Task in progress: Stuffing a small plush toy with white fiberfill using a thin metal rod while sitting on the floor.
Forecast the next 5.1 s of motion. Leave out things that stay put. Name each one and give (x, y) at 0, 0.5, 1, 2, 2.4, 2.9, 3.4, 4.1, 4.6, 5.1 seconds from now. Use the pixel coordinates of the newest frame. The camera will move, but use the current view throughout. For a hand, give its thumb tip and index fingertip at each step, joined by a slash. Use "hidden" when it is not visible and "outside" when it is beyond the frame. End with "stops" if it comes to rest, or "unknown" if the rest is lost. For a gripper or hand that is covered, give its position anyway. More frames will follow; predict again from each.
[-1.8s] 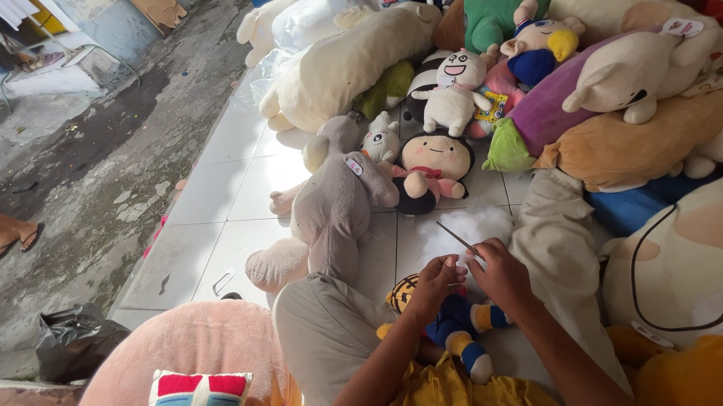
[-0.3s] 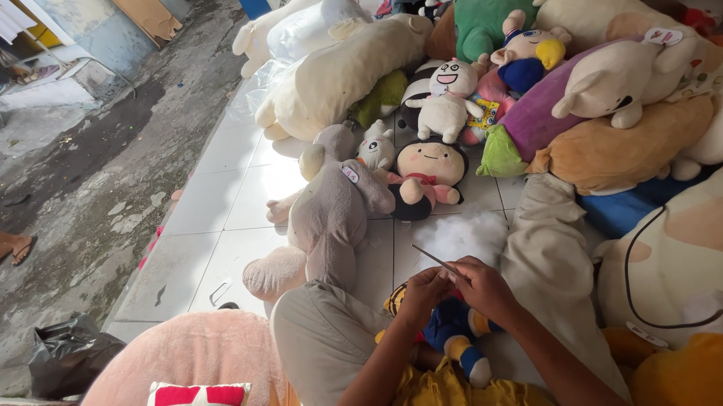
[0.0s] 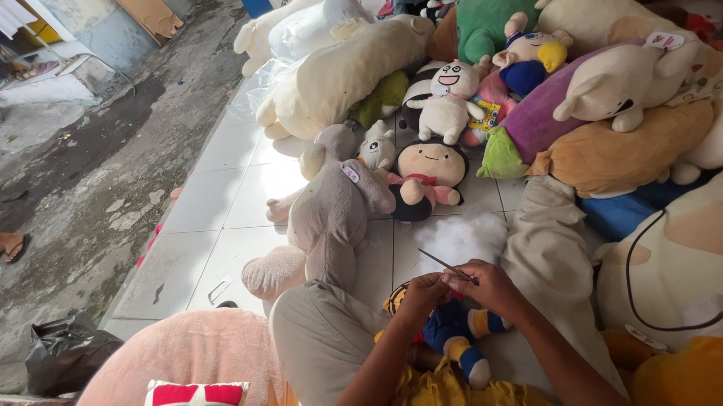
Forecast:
thin metal rod: (461, 273) (466, 288) (448, 295) (453, 287) (460, 287) (450, 299) (454, 306) (460, 298) (472, 265) (475, 269)
left hand: (449, 275)/(456, 280) (448, 305)/(442, 297) (439, 293)/(433, 302) (436, 288)/(440, 291) (437, 288)/(438, 297) (435, 286)/(435, 294) (446, 291)/(447, 297) (447, 293)/(449, 296) (448, 293)/(449, 298) (448, 298)/(450, 304)
right hand: (451, 281)/(445, 269) (464, 301)/(471, 302) (449, 297)/(450, 296) (451, 293)/(459, 294) (454, 292)/(466, 301) (445, 301)/(458, 308) (450, 309)/(468, 316) (456, 306)/(463, 311) (463, 273)/(463, 270) (478, 271)/(478, 270)

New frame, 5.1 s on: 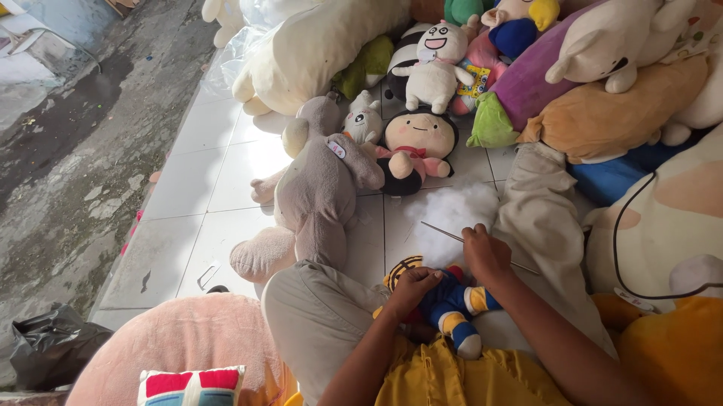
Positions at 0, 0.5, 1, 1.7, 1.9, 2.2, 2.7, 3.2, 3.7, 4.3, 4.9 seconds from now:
thin metal rod: (468, 242) (463, 244) (467, 236) (464, 235) (459, 241) (451, 249) (449, 252) (445, 253) (452, 249) (442, 253) (453, 249)
small tuft of white fiberfill: hidden hidden hidden (452, 247) (448, 249) (440, 254) (431, 259) stops
left hand: (442, 273)/(444, 279) (441, 271)/(443, 276) (441, 264)/(437, 252) (458, 255)/(451, 248) (439, 243)/(441, 232) (432, 247)/(436, 241) (436, 253)/(431, 236) (433, 252)/(443, 256) (432, 254)/(437, 260) (428, 252)/(442, 264) (435, 258)/(440, 263)
right hand: (471, 244)/(471, 243) (464, 243)/(463, 237) (468, 232)/(471, 239) (459, 238)/(456, 238) (458, 245)/(455, 239) (443, 250)/(437, 245) (434, 264)/(428, 251) (439, 258)/(441, 253) (436, 258)/(430, 246) (436, 258)/(438, 253) (436, 263)/(434, 257)

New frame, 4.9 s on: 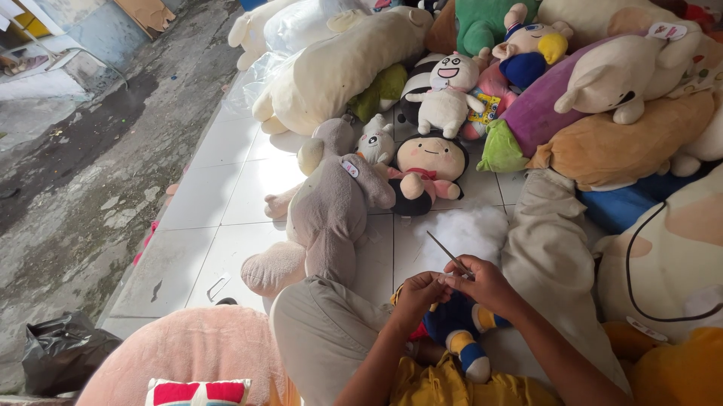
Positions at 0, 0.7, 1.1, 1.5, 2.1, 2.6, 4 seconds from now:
thin metal rod: (463, 268) (451, 276) (463, 271) (479, 267) (457, 285) (457, 294) (451, 299)
left hand: (445, 277)/(449, 282) (442, 276)/(451, 281) (447, 281)/(451, 283) (454, 296)/(445, 287) (440, 287)/(444, 291) (440, 286)/(442, 291) (443, 293)/(448, 295)
right hand: (446, 282)/(444, 276) (445, 280)/(450, 280) (451, 281)/(443, 270) (474, 276)/(471, 277) (454, 288)/(455, 288) (450, 296)/(452, 298) (459, 314)/(463, 315)

